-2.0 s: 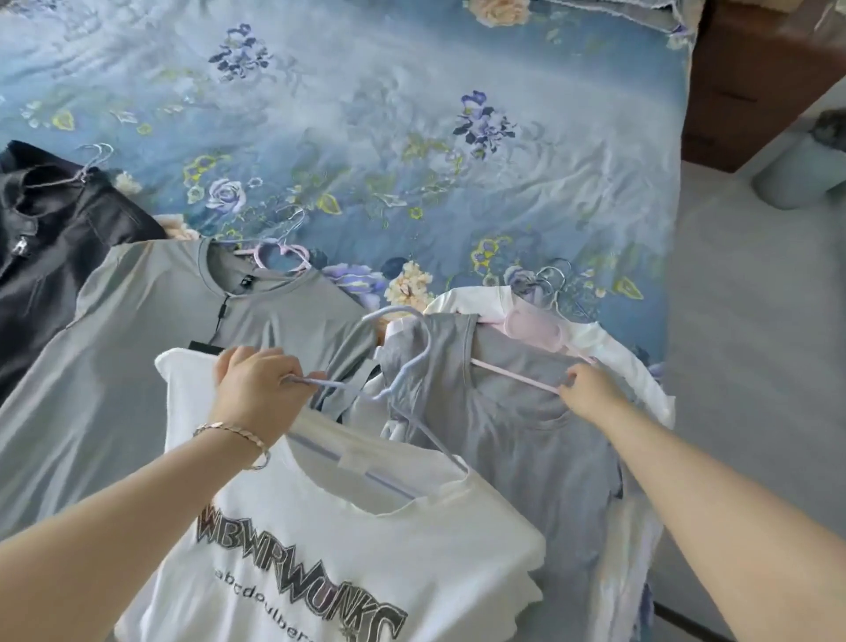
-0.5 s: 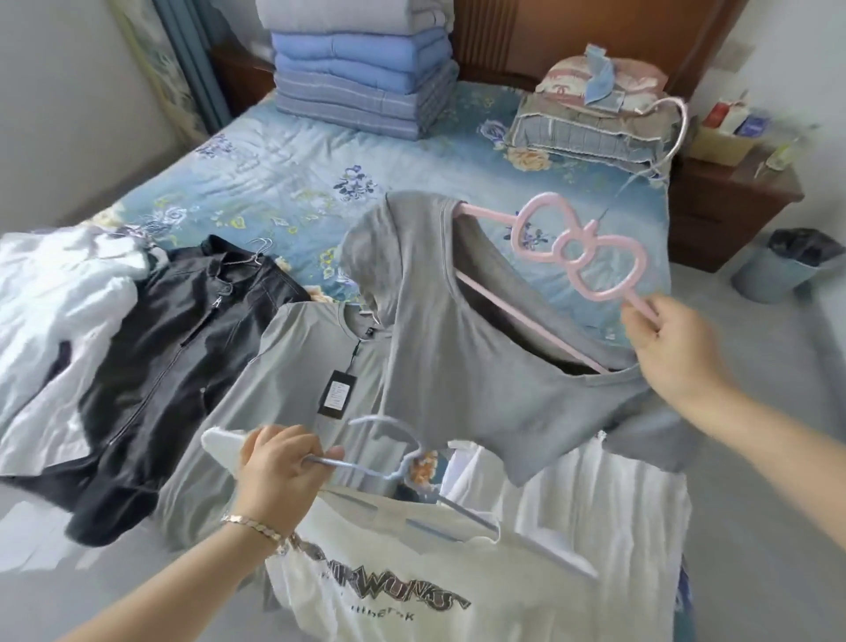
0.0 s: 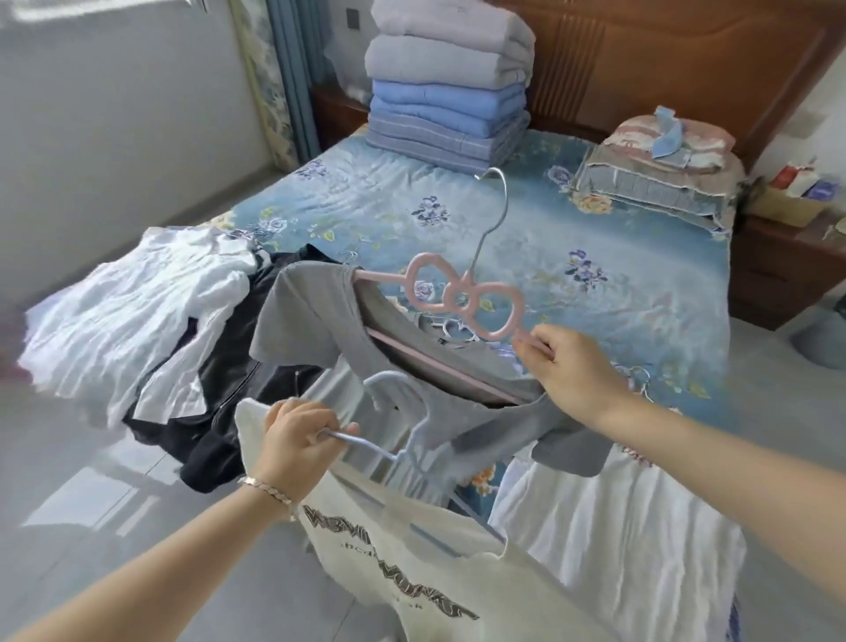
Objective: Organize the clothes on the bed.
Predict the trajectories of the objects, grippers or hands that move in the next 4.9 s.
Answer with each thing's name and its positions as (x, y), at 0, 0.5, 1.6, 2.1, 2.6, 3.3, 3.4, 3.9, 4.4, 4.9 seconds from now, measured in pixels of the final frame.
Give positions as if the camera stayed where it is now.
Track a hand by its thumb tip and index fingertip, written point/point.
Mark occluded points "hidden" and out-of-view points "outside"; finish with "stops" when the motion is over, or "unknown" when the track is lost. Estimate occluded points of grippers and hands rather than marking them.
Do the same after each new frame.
white T-shirt with dark WBWRWUNKS print on blue hanger: (416, 576) (429, 456) (505, 397) (529, 420) (531, 417) (551, 437) (556, 455) outside outside outside
gray T-shirt on pink bow hanger: (423, 404) (422, 416) (352, 370) stops
white T-shirt with red script on hanger: (628, 543) (628, 543) (621, 440) (632, 463) (629, 470) (666, 447) (687, 456) hidden hidden hidden
left hand: (362, 425)/(332, 449) (387, 360)/(368, 379) (513, 338)/(495, 351) (539, 361)/(523, 371) (541, 364)/(524, 373) (560, 373)/(539, 384) (559, 378)/(533, 390) (660, 444)/(618, 465) outside outside/(740, 586)
right hand: (510, 335)/(545, 362) (474, 333)/(489, 347) (624, 398)/(626, 390) (635, 406)/(650, 398) (658, 408)/(664, 408) (700, 389)/(714, 408) (712, 397)/(730, 414) outside outside outside

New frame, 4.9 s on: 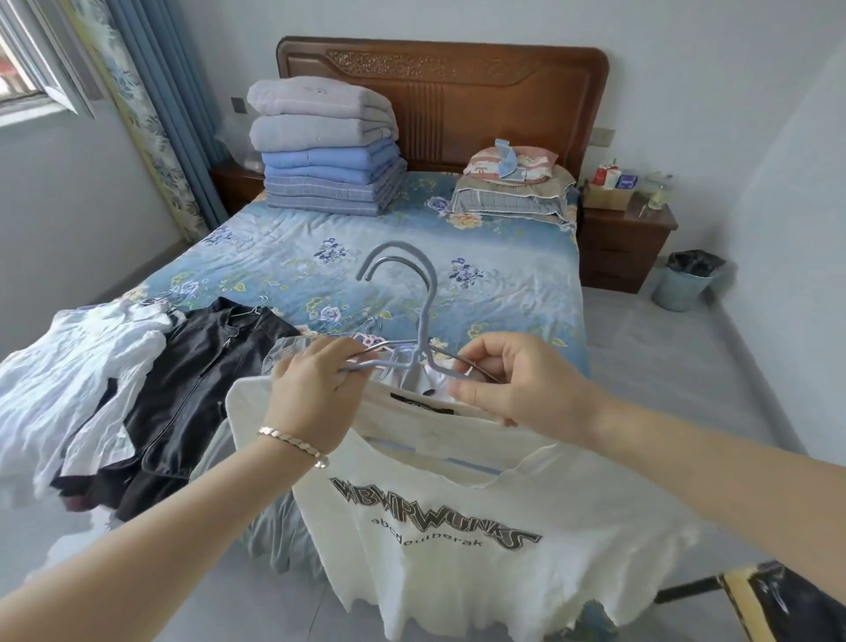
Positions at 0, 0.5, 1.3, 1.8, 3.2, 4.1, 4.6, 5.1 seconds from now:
white T-shirt with dark WBWRWUNKS print on blue hanger: (456, 523) (367, 533) (470, 394) (467, 386) (440, 444) (520, 516) (559, 447) (551, 434)
white T-shirt with red script on hanger: (443, 426) (383, 448) (475, 366) (483, 360) hidden hidden hidden hidden
white SUMMER T-shirt on hanger: (493, 378) (493, 378) (493, 378) (523, 352) (352, 323) (509, 366) (554, 322) (507, 346)
gray patterned knit top on wire hanger: hidden hidden hidden hidden (531, 381) (531, 381) (531, 381) (505, 368)
left hand: (369, 356)/(377, 352) (351, 352)/(309, 375) (453, 333)/(446, 341) (470, 342)/(462, 348) (440, 334)/(436, 341) (490, 378)/(463, 361) (538, 341)/(524, 347) (474, 353)/(472, 354)
right hand: (442, 389)/(454, 385) (362, 390)/(377, 389) (546, 369)/(548, 367) (536, 368)/(538, 368) (453, 353)/(479, 362) (547, 354)/(598, 361) (606, 350)/(625, 353) (574, 360)/(580, 367)

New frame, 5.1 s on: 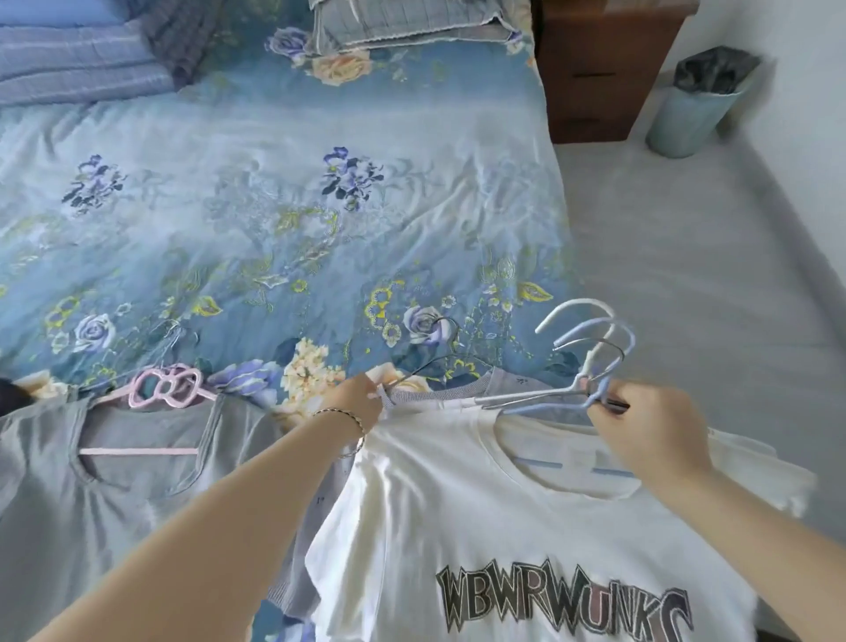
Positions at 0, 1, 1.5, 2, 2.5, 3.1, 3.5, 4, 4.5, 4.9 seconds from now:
white T-shirt with dark WBWRWUNKS print on blue hanger: (555, 569) outside outside outside (485, 511) (475, 502) (494, 476) stops
gray T-shirt on pink bow hanger: (112, 523) (112, 523) (112, 523) (112, 523) (112, 523) (112, 523) (112, 523) (112, 523) (112, 523) (159, 474)
white SUMMER T-shirt on hanger: (423, 413) hidden hidden hidden (222, 387) hidden hidden hidden hidden hidden
gray patterned knit top on wire hanger: (443, 390) outside hidden hidden outside outside outside hidden outside outside
left hand: (368, 394)/(368, 386) outside unknown

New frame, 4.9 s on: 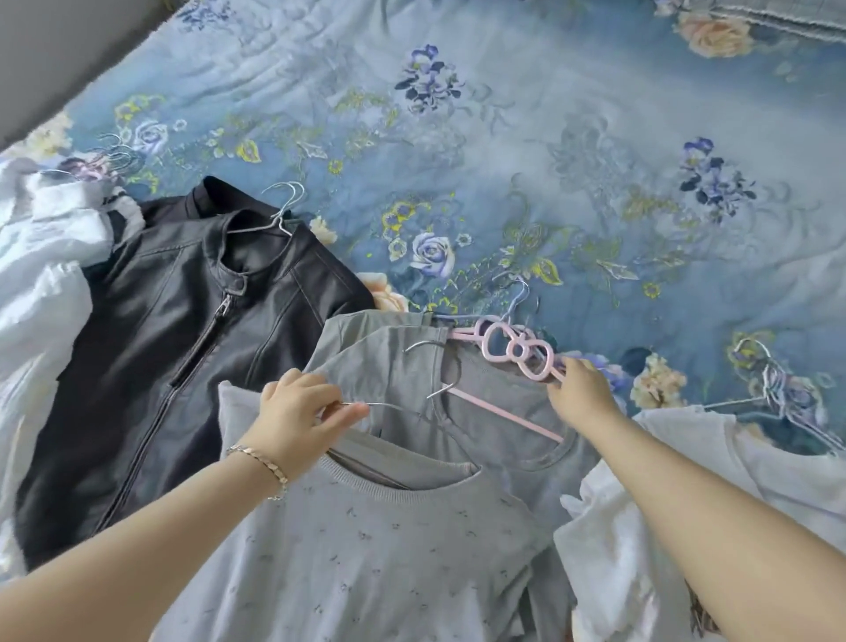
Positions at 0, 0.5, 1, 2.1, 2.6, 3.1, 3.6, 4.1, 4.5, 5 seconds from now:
gray T-shirt on pink bow hanger: (463, 424) (447, 432) (446, 443) (632, 327) (688, 316) outside outside (371, 599) (393, 594) (384, 606)
gray patterned knit top on wire hanger: (370, 563) (401, 516) (397, 515) (474, 455) (419, 580) outside outside outside (442, 429) (455, 426)
left hand: (364, 415)/(322, 429) (378, 397)/(338, 416) (384, 404)/(343, 417) (441, 306)/(452, 270) (471, 391)/(466, 330) (384, 286)/(304, 106) unknown
right hand: (553, 386)/(555, 370) (580, 389)/(577, 389) (542, 399)/(545, 404) outside/(829, 237) outside unknown

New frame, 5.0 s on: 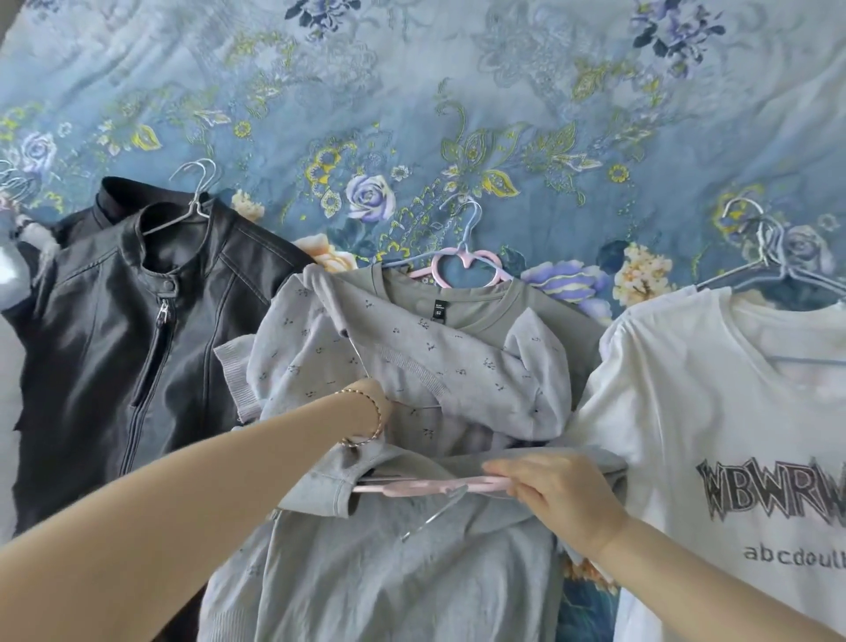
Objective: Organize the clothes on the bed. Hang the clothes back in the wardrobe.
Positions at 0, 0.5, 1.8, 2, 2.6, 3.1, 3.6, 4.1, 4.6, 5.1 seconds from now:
white T-shirt with dark WBWRWUNKS print on blue hanger: (740, 483) (740, 483) (740, 483) (740, 483) (746, 477) (756, 464) outside hidden hidden hidden
gray T-shirt on pink bow hanger: (410, 563) (409, 536) (357, 423) stops
gray patterned knit top on wire hanger: (416, 377) (322, 283) (322, 283) (322, 283) hidden hidden hidden hidden hidden hidden
left hand: (394, 362)/(389, 370) (403, 158)/(411, 170) (612, 466)/(594, 456) (802, 476)/(785, 473) (765, 331)/(755, 333) (721, 344)/(714, 349) outside unknown
right hand: (505, 486)/(479, 481) (509, 423)/(487, 420) outside outside outside outside outside unknown

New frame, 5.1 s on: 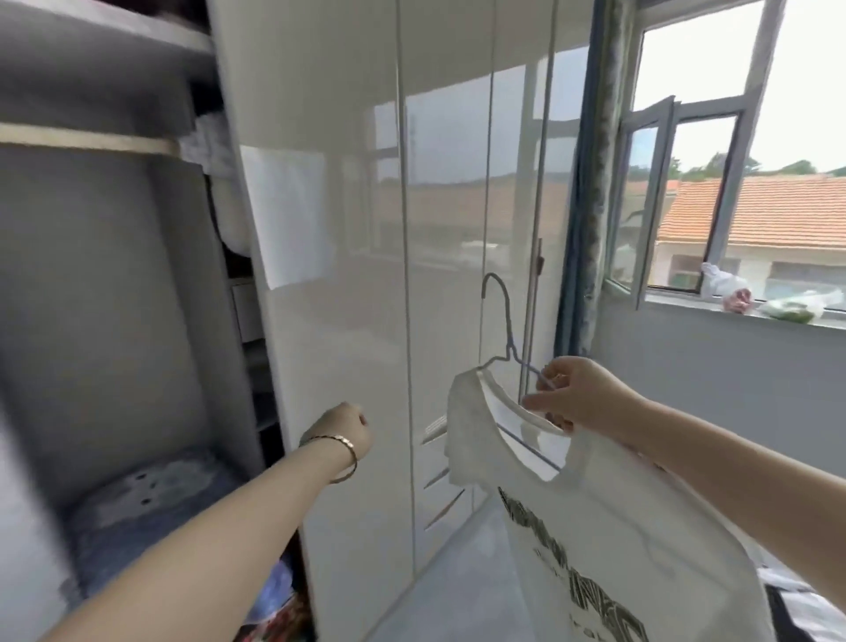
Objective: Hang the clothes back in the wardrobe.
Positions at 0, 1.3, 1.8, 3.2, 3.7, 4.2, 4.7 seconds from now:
white T-shirt with dark WBWRWUNKS print on blue hanger: (601, 556) (140, 308) (38, 287) (28, 312) hidden hidden hidden
left hand: (359, 423)/(366, 426) (10, 292)/(19, 299) outside (270, 338)/(269, 347) (526, 426)/(525, 435) outside outside
right hand: (517, 404)/(536, 397) (92, 235)/(92, 237) outside (304, 337)/(297, 347) (579, 457)/(572, 468) outside unknown

